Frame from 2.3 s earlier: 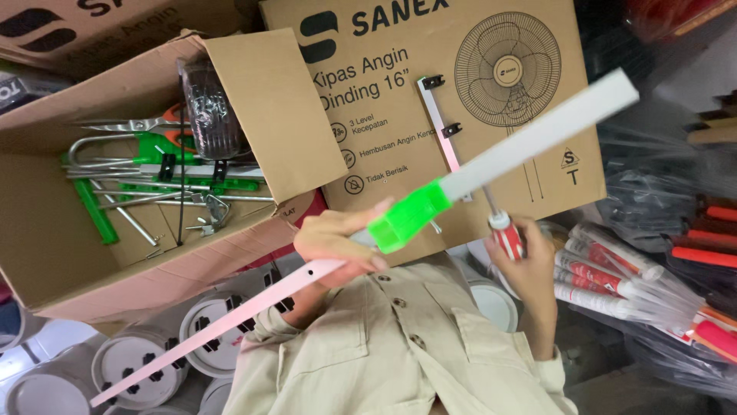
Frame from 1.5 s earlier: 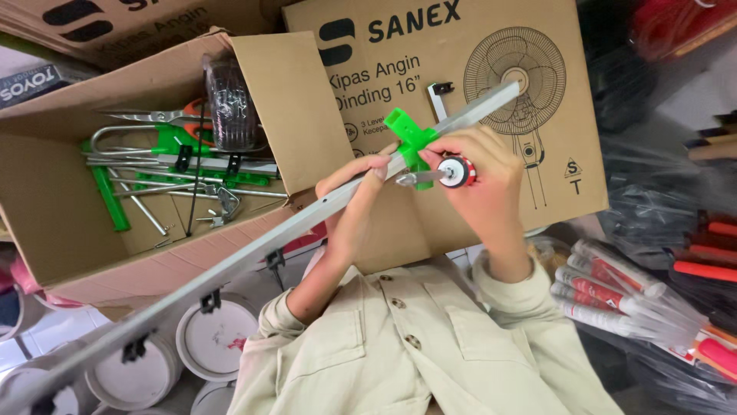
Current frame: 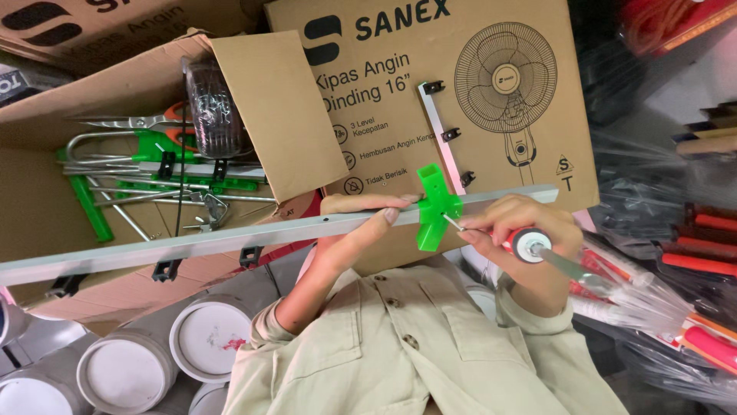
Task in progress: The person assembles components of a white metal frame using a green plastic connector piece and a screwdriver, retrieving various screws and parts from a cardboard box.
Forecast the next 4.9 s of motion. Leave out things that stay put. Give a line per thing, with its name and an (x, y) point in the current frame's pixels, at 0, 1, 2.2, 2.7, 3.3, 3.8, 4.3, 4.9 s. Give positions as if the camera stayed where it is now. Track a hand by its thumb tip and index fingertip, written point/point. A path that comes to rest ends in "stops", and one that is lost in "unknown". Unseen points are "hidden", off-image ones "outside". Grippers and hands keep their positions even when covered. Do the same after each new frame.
long white metal bar with black clips: (317, 226) (318, 230) (320, 228) (324, 232) (328, 235) (336, 248) (337, 282) (342, 317)
green Y-shaped plastic connector: (438, 207) (437, 206) (434, 196) (435, 196) (436, 197) (450, 207) (469, 250) (473, 279)
red and white handled screwdriver: (532, 246) (514, 236) (504, 228) (485, 221) (487, 223) (505, 234) (541, 250) (558, 259)
silver screw: (453, 222) (449, 220) (448, 205) hidden hidden hidden hidden hidden
left hand: (392, 214)/(404, 207) (394, 213)/(407, 206) (393, 206)/(407, 195) (396, 208)/(407, 198) (397, 217)/(412, 207) (403, 232)/(421, 222) (402, 290)/(422, 286) (395, 328)/(424, 322)
right hand: (466, 233)/(495, 238) (458, 230)/(485, 233) (454, 211)/(480, 218) (440, 216)/(468, 215) (446, 217)/(470, 217) (455, 230)/(484, 227) (468, 243)/(490, 239) (515, 262)/(497, 268)

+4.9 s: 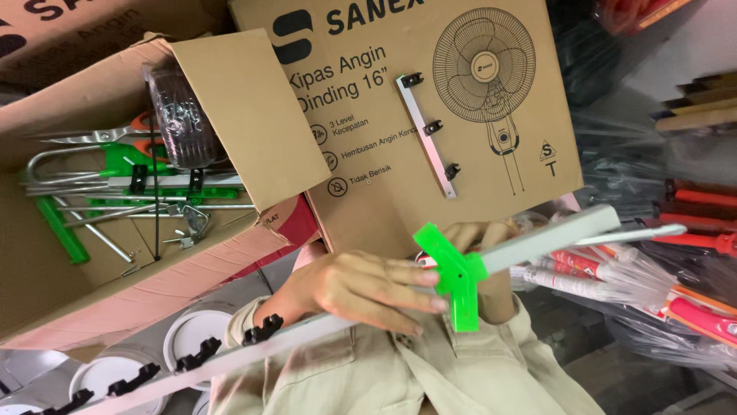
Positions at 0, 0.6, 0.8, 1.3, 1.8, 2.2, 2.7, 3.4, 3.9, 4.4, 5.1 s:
long white metal bar with black clips: (328, 323) (330, 316) (333, 313) (333, 319) (336, 321) (334, 315) (335, 278) (343, 224) (345, 232) (337, 231) (340, 238)
green Y-shaped plastic connector: (458, 274) (457, 263) (464, 261) (466, 267) (471, 275) (465, 266) (453, 234) (475, 200) (483, 208) (464, 204) (459, 221)
red and white handled screwdriver: (541, 248) (540, 246) (547, 257) (519, 230) (520, 228) (519, 230) (485, 225) (523, 181) (564, 173) (518, 172) (499, 202)
left hand: (382, 329)/(412, 322) (403, 312)/(419, 316) (407, 308)/(422, 318) (405, 317)/(421, 323) (408, 321)/(421, 328) (404, 311)/(420, 319) (391, 288)/(407, 284) (423, 223)/(437, 178) (448, 254)/(392, 165) (456, 212)/(467, 192) (452, 228)/(454, 201)
right hand: (499, 254)/(482, 260) (487, 262)/(473, 254) (467, 259)/(468, 249) (481, 236)/(470, 251) (511, 244)/(490, 254) (480, 244)/(479, 249) (449, 238)/(466, 236) (511, 193)/(512, 182) (544, 191)/(537, 210) (495, 174)/(482, 174) (452, 219)/(455, 205)

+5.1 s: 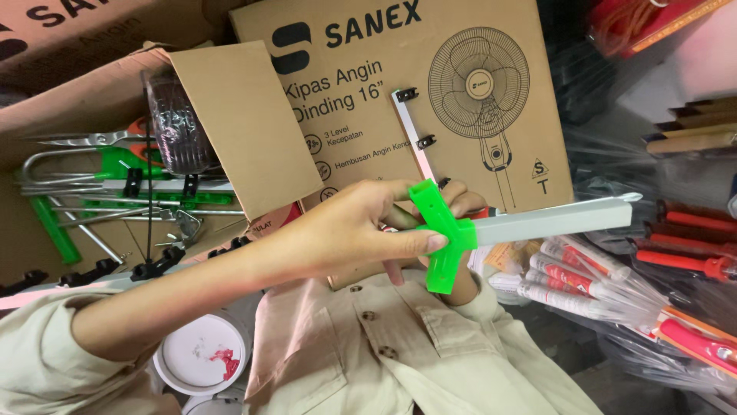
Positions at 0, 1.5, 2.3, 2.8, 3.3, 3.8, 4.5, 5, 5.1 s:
long white metal bar with black clips: (328, 247) (316, 259) (223, 176) (239, 181) (244, 161) (242, 162) (239, 163) (239, 163) (242, 168)
green Y-shaped plastic connector: (448, 235) (439, 251) (384, 121) (392, 139) (401, 91) (396, 94) (392, 98) (395, 101) (397, 111)
red and white handled screwdriver: (493, 216) (478, 204) (436, 229) (437, 231) (447, 225) (438, 216) (433, 219) (435, 216) (442, 223)
left hand: (439, 242)/(446, 214) (432, 257)/(443, 217) (364, 96)/(369, 112) (362, 161)/(375, 113) (378, 123)/(368, 92) (371, 125)/(377, 77) (365, 127)/(373, 76) (366, 129)/(375, 70) (368, 137)/(379, 80)
right hand: (446, 230)/(450, 216) (425, 228)/(411, 205) (425, 248)/(430, 209) (422, 266)/(437, 212) (430, 248)/(458, 212) (422, 239)/(449, 203) (419, 243)/(445, 205) (426, 247)/(444, 200) (448, 254)/(441, 205)

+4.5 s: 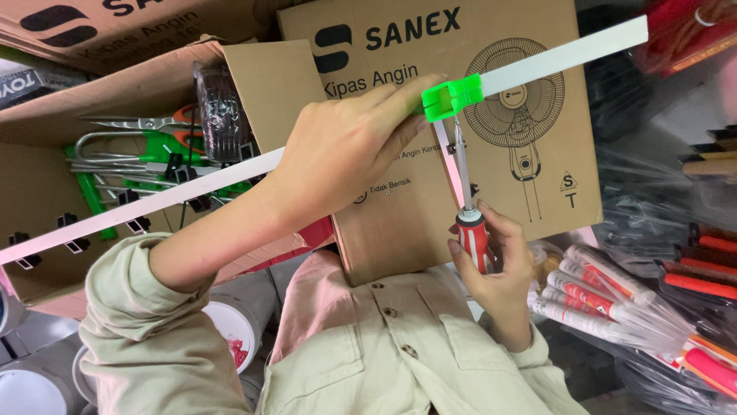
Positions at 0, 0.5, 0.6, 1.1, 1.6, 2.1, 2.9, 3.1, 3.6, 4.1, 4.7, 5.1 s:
long white metal bar with black clips: (303, 153) (303, 154) (303, 159) (307, 166) (304, 182) (309, 197) (312, 212) stops
green Y-shaped plastic connector: (451, 98) (453, 101) (452, 111) (457, 123) (465, 139) (472, 159) (477, 181) (478, 181) (472, 175) (470, 178) (473, 178) (469, 183)
red and white handled screwdriver: (470, 220) (471, 218) (478, 225) (475, 229) (475, 228) (469, 227) (459, 222) (458, 223) (472, 243) (475, 250) (478, 242) (475, 242)
left hand: (422, 125)/(435, 77) (422, 127)/(438, 72) (421, 135)/(439, 81) (424, 151)/(448, 93) (426, 169)/(457, 113) (432, 188)/(462, 129) (431, 210)/(459, 147) (421, 204)/(459, 148) (435, 207)/(454, 144) (436, 205)/(456, 148) (432, 209)/(458, 150) (415, 206)/(457, 154)
right hand: (453, 243)/(483, 207) (461, 248)/(482, 202) (484, 255)/(477, 207) (475, 258)/(473, 234) (471, 249)/(474, 228) (472, 240)/(463, 219) (455, 220)/(476, 208) (463, 218)/(459, 208) (460, 249)/(468, 229) (459, 261)/(479, 240) (464, 249)/(482, 232) (452, 253)/(483, 229)

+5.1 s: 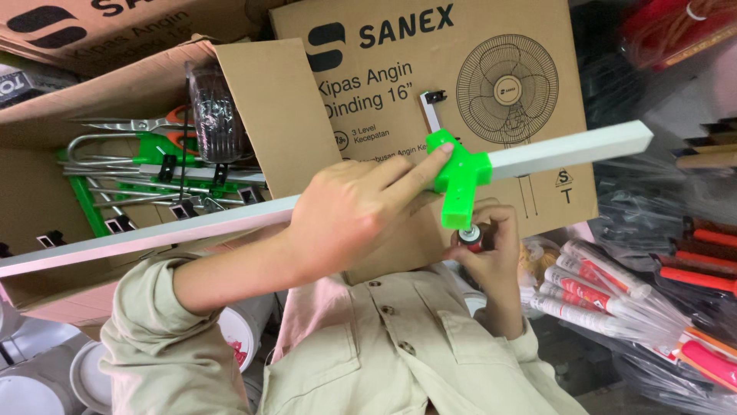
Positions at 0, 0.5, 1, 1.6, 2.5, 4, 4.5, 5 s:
long white metal bar with black clips: (305, 206) (308, 214) (313, 230) (315, 240) (318, 237) (319, 197) (319, 202) (313, 198)
green Y-shaped plastic connector: (459, 174) (464, 186) (467, 208) (473, 225) (472, 220) (456, 165) (455, 171) (455, 163)
red and white handled screwdriver: (469, 235) (453, 249) hidden hidden hidden hidden hidden hidden
left hand: (406, 199)/(446, 144) (409, 217)/(448, 163) (421, 229)/(455, 182) (407, 248)/(461, 199) (431, 242)/(460, 193) (409, 189)/(444, 142) (405, 194)/(446, 146) (409, 191)/(444, 137)
right hand: (445, 246)/(476, 222) (460, 228)/(448, 227) (461, 233)/(455, 227) (484, 234)/(457, 228) (458, 227)/(465, 219) (435, 174)/(437, 173) (434, 185)/(439, 167) (432, 197)/(455, 188)

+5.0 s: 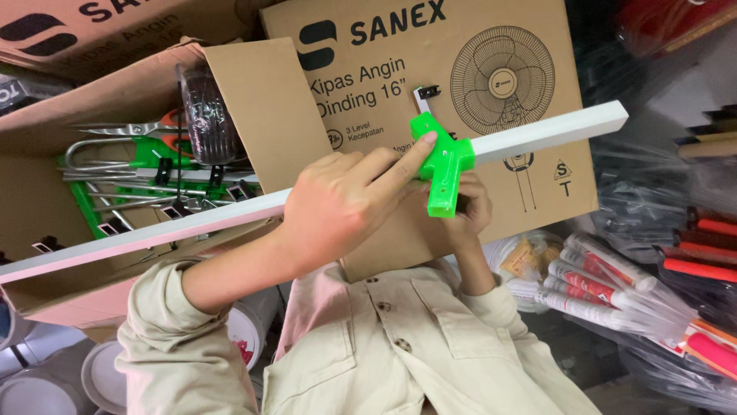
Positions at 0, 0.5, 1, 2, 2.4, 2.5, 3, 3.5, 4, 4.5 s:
red and white handled screwdriver: hidden (456, 211) (454, 207) (458, 213) (460, 215) (446, 227) (449, 219) (451, 217) stops
right hand: (428, 196)/(451, 186) (427, 209)/(450, 194) (448, 209)/(440, 183) (447, 198)/(437, 192) (437, 216)/(455, 196) (450, 220)/(439, 200) (435, 226)/(452, 205) (433, 224)/(453, 202) (438, 231)/(454, 197) (446, 210)/(441, 197)

